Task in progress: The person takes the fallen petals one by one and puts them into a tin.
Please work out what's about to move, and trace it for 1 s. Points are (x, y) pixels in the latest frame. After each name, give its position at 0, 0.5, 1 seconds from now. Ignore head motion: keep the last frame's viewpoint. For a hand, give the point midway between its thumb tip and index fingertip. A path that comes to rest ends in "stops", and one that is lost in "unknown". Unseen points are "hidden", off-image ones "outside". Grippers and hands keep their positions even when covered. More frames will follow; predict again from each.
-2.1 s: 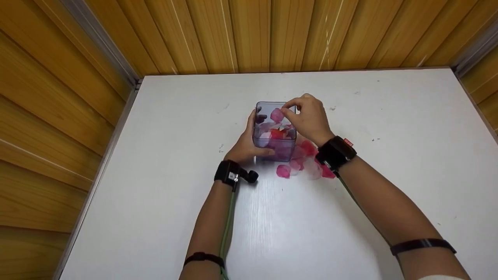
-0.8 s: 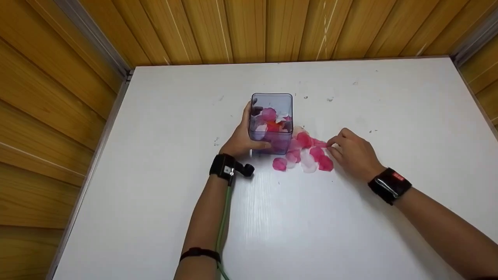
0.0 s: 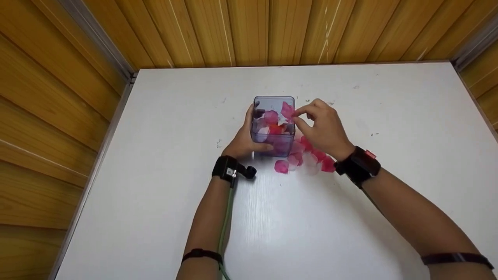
bright pink petal: (287, 110) (270, 123) (270, 123)
right hand: (298, 121) (297, 119) (336, 157)

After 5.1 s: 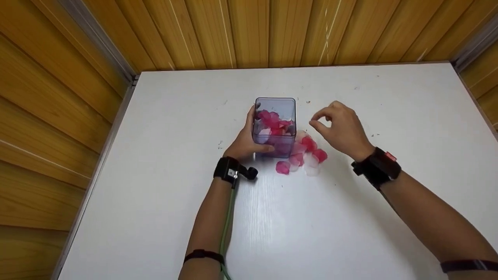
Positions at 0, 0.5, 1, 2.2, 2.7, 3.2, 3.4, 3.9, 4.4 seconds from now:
light pink petal: (311, 159) (312, 159) (316, 154) (283, 124) stops
red-pink petal: (308, 142) (308, 142) (308, 142) (308, 142) (310, 143) (309, 124) (299, 117) (279, 125) hidden

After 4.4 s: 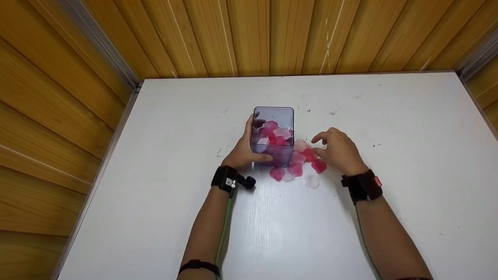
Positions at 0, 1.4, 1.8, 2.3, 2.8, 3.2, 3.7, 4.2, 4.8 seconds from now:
rose pink petal: (308, 155) (277, 132) (284, 134) (284, 134) (284, 134) (284, 134) hidden hidden hidden
deep pink petal: (319, 166) (319, 166) (319, 166) (319, 166) (320, 159) (314, 137) (279, 129) (268, 135) hidden
right hand: (318, 150) (292, 133) (316, 129) (331, 159) (332, 159) (325, 138) (292, 129) (303, 125) (315, 152)

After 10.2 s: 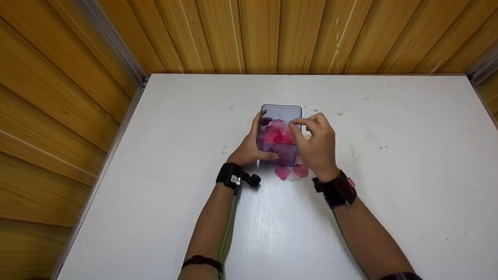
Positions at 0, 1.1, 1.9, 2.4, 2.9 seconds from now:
thin pale pink petal: hidden (314, 147) (304, 121) (285, 121) (285, 121)
right hand: (297, 125) (323, 149) (308, 126) (295, 123) (315, 131)

